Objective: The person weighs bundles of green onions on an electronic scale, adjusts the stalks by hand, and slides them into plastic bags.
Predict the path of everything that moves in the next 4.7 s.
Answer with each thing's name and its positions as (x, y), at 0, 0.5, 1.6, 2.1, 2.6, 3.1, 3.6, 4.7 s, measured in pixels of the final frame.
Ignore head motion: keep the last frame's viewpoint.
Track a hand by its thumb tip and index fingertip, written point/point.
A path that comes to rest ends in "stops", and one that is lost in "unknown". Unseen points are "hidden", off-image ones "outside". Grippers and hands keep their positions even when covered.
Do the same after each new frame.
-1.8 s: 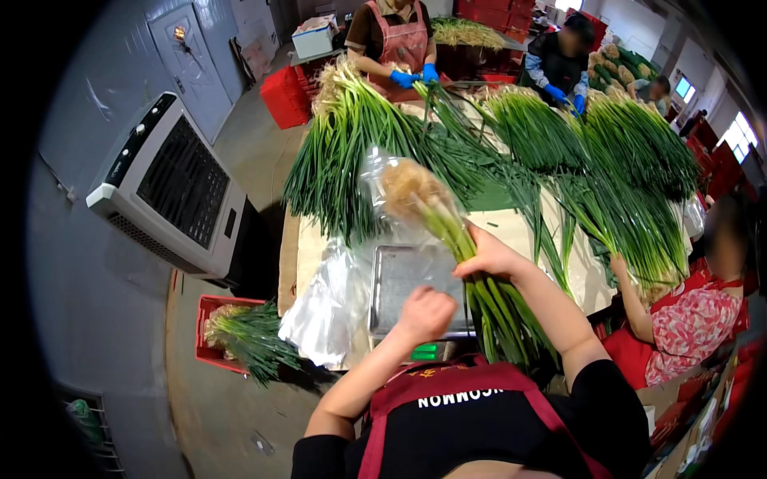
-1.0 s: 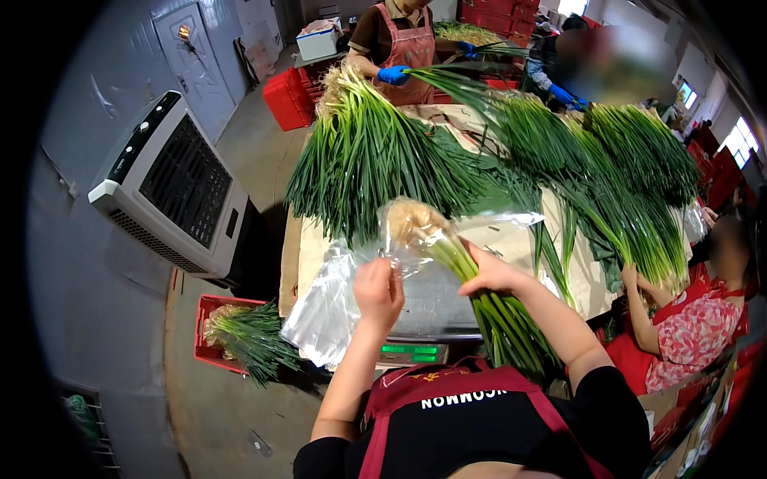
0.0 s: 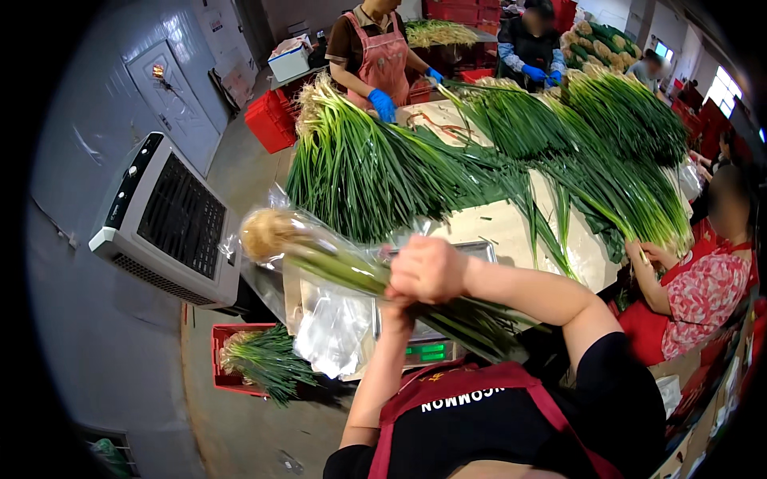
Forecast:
bundle of green onions: (378, 281) (318, 295) (336, 361) (275, 423) (314, 434) (289, 412) (268, 396) (189, 378)
clear plastic bag: (342, 266) (295, 286) (311, 364) (311, 419) (328, 427) (302, 412) (294, 399) (212, 386)
left hand: (409, 286)/(415, 270) (322, 315)/(314, 269) (258, 369)/(268, 376) (259, 437)/(257, 431) (283, 438)/(288, 435) (266, 424)/(269, 425) (250, 419)/(253, 414) (168, 387)/(179, 391)
right hand: (393, 282)/(407, 276) (419, 346)/(380, 281) (259, 351)/(265, 356) (267, 404)/(278, 404) (324, 394)/(332, 396) (368, 342)/(370, 346) (376, 339)/(375, 342) (383, 340)/(383, 343)

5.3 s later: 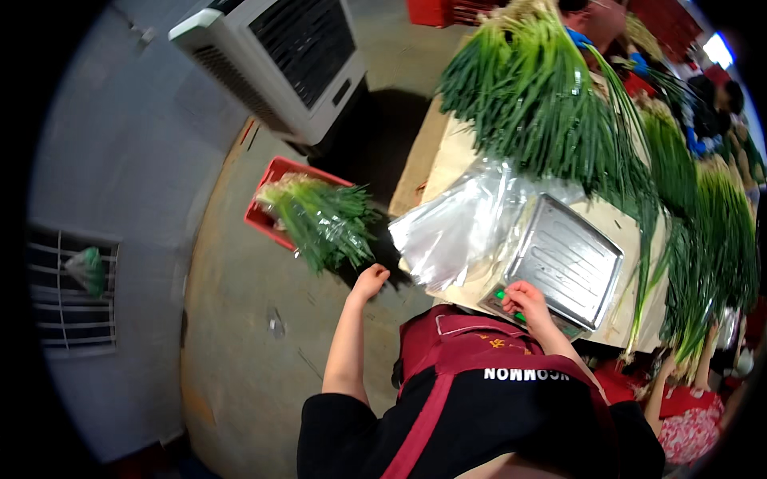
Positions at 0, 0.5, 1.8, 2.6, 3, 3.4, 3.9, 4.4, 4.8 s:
bunch of green onions: (645, 263) (645, 263) (645, 263) (635, 277) (628, 279) (626, 268) (641, 271) (592, 241) (565, 264)
left hand: (386, 274)/(384, 274) (385, 272)/(386, 271) (421, 279)/(421, 277) (412, 293)/(412, 290) (416, 294)/(416, 290) (425, 289)/(424, 286) (420, 297)/(421, 294) (534, 284)/(546, 263) (536, 290)/(560, 261)
right hand: (510, 291)/(506, 294) (549, 280)/(544, 279) (619, 320)/(627, 316) (625, 299)/(624, 298) (604, 314)/(608, 314) (599, 295)/(609, 292) (620, 292)/(618, 287) (588, 298)/(591, 285) (577, 302)/(578, 282)

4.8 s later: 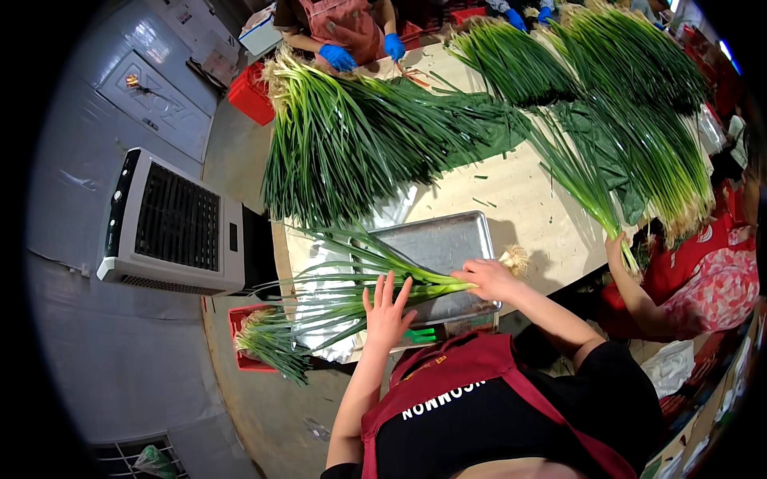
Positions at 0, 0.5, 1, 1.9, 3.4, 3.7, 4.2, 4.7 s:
bunch of green onions: (407, 283) (400, 285) (403, 288) (400, 291) (387, 290) stops
small bunch of green onions: hidden hidden hidden (543, 184) (383, 276) hidden hidden hidden
left hand: (413, 313)/(409, 279) (418, 300)/(408, 271) (417, 303)/(405, 278) (409, 307)/(398, 282) (415, 310)/(408, 280) (402, 314)/(377, 281) (350, 306)/(322, 286) (403, 288)/(391, 256)
right hand: (472, 291)/(456, 275) (467, 289)/(460, 273) (467, 286)/(462, 273) (563, 236)/(576, 212) (456, 286)/(446, 263) (470, 284)/(458, 256) (511, 236)/(511, 223) (485, 267)/(484, 257)

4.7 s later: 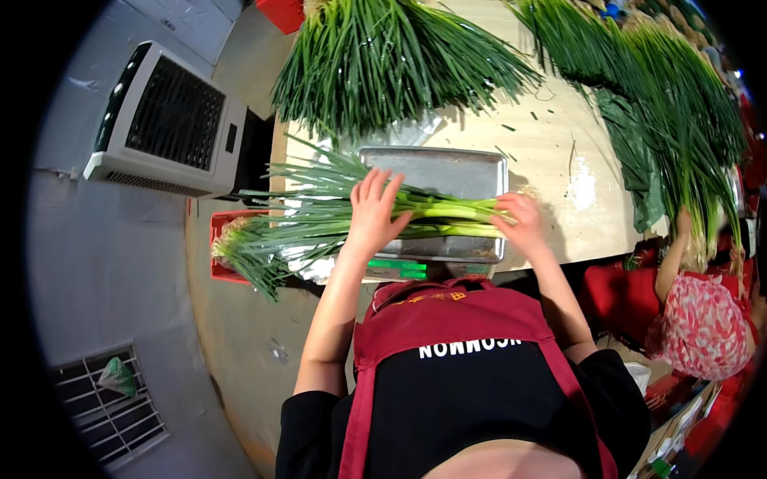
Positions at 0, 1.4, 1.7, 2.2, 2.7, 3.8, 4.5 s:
bunch of green onions: (389, 213) (384, 218) (385, 216) (387, 228) (388, 228) (394, 208) (380, 210)
left hand: (406, 215)/(404, 176) (423, 188)/(419, 165) (403, 111)/(397, 92) (379, 10)/(365, 0) outside (398, 214)/(416, 187) (372, 190)/(371, 169)
right hand: (497, 216)/(498, 206) (467, 234)/(470, 207) (467, 236)/(471, 211) (468, 245)/(471, 221) (466, 243)/(470, 220) (569, 212)/(571, 207) (501, 206)/(508, 200)

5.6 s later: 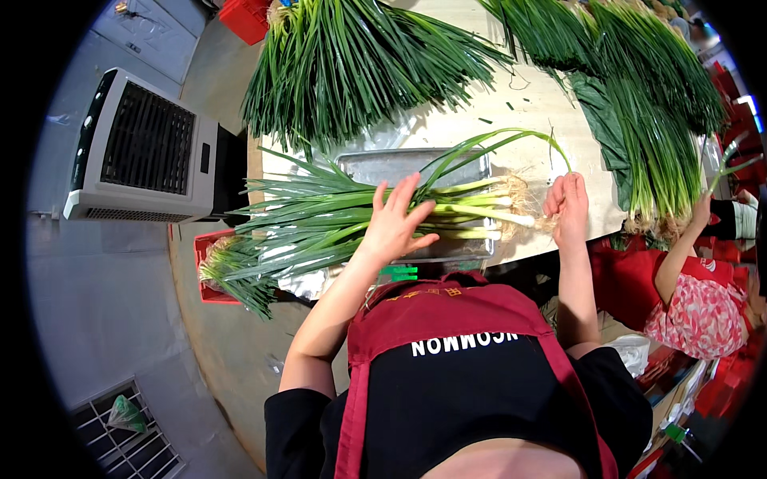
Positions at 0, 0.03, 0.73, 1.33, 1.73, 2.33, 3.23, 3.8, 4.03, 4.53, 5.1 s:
bunch of green onions: (383, 216) (383, 217) (381, 216) (373, 220) (374, 219) (379, 210) (378, 212) (376, 214) (381, 209) (382, 214) (501, 186)
thin green onion stalk: (521, 132) (520, 132) (661, 82) (525, 134) (525, 134) (525, 134) (525, 134) (525, 134) (525, 134) (525, 134) hidden
left hand: (433, 234)/(425, 198) (433, 234)/(430, 207) (403, 231)/(399, 200) (407, 233)/(405, 194) (425, 232)/(432, 187) (423, 221)/(434, 184) (421, 223)/(430, 190) (422, 226)/(430, 195) (423, 216)/(431, 188) (425, 224)/(437, 195) (440, 240)/(425, 200)
right hand: (570, 174)/(564, 182) (569, 175)/(564, 184) (719, 185)/(711, 168) (549, 183)/(556, 173) (484, 237)/(471, 188) (474, 215)/(472, 181) (522, 153)/(523, 151) (522, 257)/(526, 250) (470, 239)/(465, 237) (463, 198)/(458, 198) (663, 181)/(668, 137)

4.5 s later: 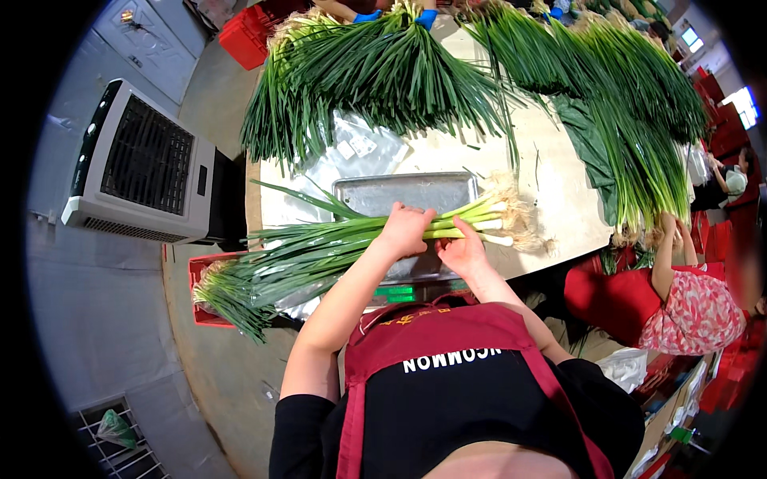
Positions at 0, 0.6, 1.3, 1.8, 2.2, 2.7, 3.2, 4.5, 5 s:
bunch of green onions: (378, 236) (490, 195) (606, 278) (664, 335) (638, 351) (641, 354) (622, 368) (584, 387) (569, 378)
clear plastic bag: hidden (258, 286) (300, 245) (292, 235) (297, 236) (301, 239) (297, 249) (303, 237) (306, 245)
left hand: (419, 245)/(430, 217) (436, 251)/(422, 208) (326, 288)/(312, 266) (343, 275)/(329, 240) (344, 269)/(341, 251) (285, 255)/(290, 255) (327, 252)/(326, 241) (297, 251)/(293, 234) (320, 286)/(317, 267)
right hand: (456, 219)/(451, 220) (638, 177)/(640, 139) unknown

